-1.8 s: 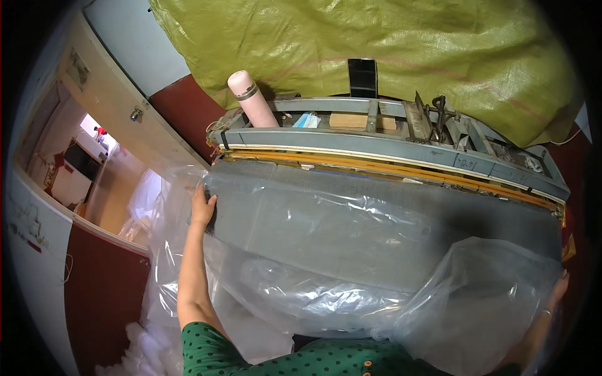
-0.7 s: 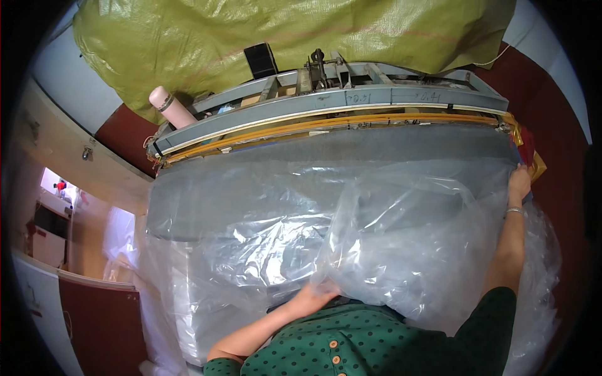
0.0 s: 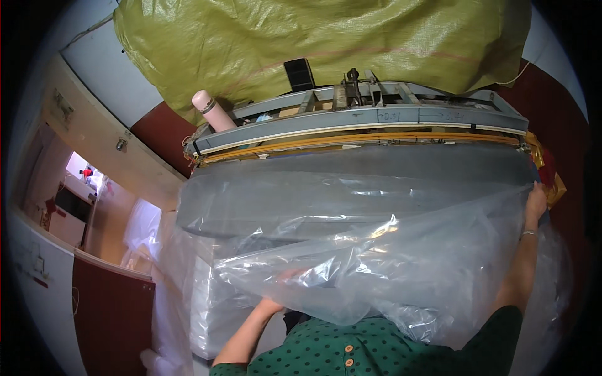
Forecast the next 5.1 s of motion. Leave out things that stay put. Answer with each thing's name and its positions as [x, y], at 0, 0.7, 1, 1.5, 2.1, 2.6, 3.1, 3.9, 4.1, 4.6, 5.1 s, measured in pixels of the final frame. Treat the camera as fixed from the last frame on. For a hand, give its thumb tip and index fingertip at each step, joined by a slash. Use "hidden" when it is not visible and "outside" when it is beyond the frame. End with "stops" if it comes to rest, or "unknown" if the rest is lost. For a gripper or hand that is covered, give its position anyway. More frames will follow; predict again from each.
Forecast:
large clear plastic bag: [367, 263] [336, 251] [348, 243] [349, 248] [357, 243] [370, 251] [400, 224] [381, 201] [381, 199] [360, 207] [329, 228]
left hand: [305, 293]/[308, 284] [128, 197]/[126, 199] [245, 221]/[246, 206] [258, 193]/[257, 185] [268, 182]/[264, 184] [273, 186]/[268, 182] [221, 155]/[223, 160] [230, 158]/[228, 161] [227, 160]/[224, 162] [231, 163]/[231, 163] [208, 186]/[204, 181]
right hand: [537, 182]/[538, 187] [534, 178]/[536, 184] [539, 184]/[542, 187] [538, 183]/[541, 186] [540, 186]/[541, 188] [560, 201]/[558, 199] [533, 152]/[531, 155] [501, 137]/[506, 141] [505, 140]/[508, 143] [508, 124]/[508, 124] [277, 168]/[284, 164]

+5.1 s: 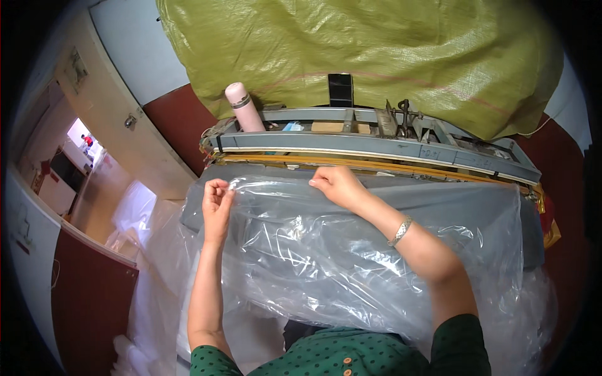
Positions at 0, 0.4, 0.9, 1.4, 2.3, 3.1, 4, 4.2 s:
large clear plastic bag: [357, 254] [379, 271] [405, 272] [394, 276] [380, 280] [355, 265] [359, 264] [360, 275]
left hand: [231, 192]/[227, 185] [249, 263]/[239, 235] [360, 321]/[356, 308] [196, 237]/[220, 244] [227, 228]/[230, 229] [149, 233]/[153, 221] [181, 165]/[177, 135] [236, 271]/[242, 246]
right hand: [313, 186]/[319, 182] [498, 219]/[502, 220] [533, 229]/[536, 231] [532, 226]/[534, 229] [531, 222]/[532, 225] [531, 224]/[532, 228] [533, 226]/[535, 230] [528, 221]/[530, 226]

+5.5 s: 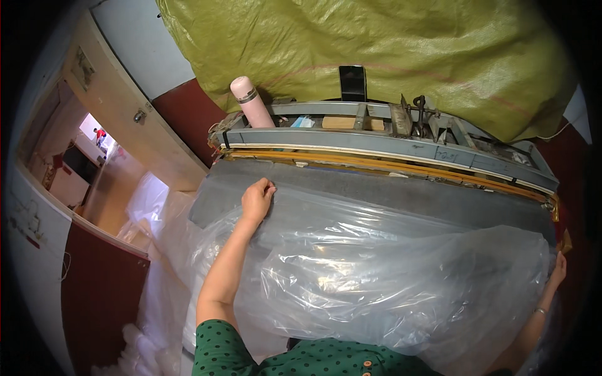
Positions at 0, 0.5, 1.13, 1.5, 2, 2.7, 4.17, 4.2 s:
large clear plastic bag: [376, 277] [385, 275] [397, 263] [404, 241] [392, 240] [352, 254] [406, 276] [405, 276]
left hand: [274, 189]/[270, 188] [277, 184]/[274, 182] [245, 166]/[245, 170] [246, 154]/[246, 160] [242, 153]/[241, 157] [217, 188]/[215, 187] [276, 236]/[269, 213] [274, 245]/[269, 223]
right hand: [560, 253]/[559, 252] [558, 254]/[558, 254] [540, 209]/[539, 214] [536, 196]/[536, 202] [542, 205]/[544, 205] [440, 119]/[440, 115] [551, 243]/[551, 246] [550, 242]/[550, 247]

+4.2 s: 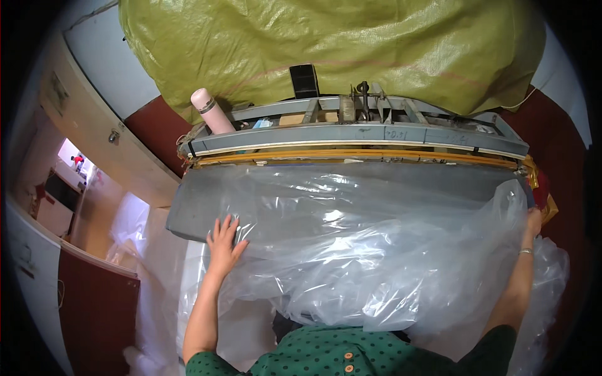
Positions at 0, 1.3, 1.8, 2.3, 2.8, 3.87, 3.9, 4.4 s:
large clear plastic bag: [376, 258] [370, 267] [349, 262] [371, 267] [371, 258] [393, 233] [396, 231] [382, 225]
left hand: [244, 243]/[236, 222] [271, 324]/[270, 315] [114, 187]/[114, 187] [251, 239]/[252, 224] [240, 175]/[239, 177] [191, 148]/[193, 151] [183, 149]/[185, 152] [201, 172]/[201, 175]
right hand: [531, 207]/[532, 211] [527, 203]/[524, 206] [524, 201]/[521, 203] [533, 210]/[530, 213] [535, 214]/[532, 215] [545, 186]/[542, 190] [541, 180]/[539, 184] [515, 169]/[515, 173]

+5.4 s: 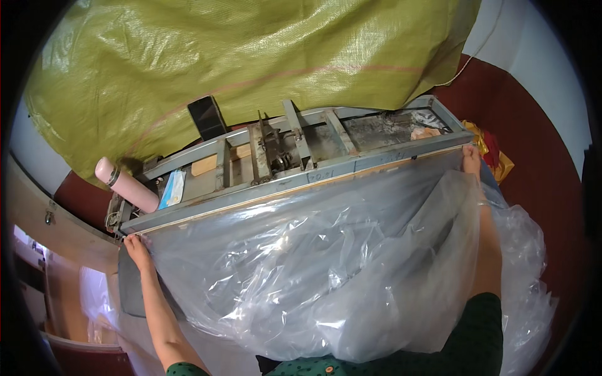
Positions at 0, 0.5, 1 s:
large clear plastic bag: [315, 263] [307, 288] [344, 277]
left hand: [134, 233]/[136, 235] [124, 283]/[119, 282] [131, 295]/[129, 289]
right hand: [467, 147]/[467, 148] [437, 298]/[434, 287] [408, 291]/[407, 281]

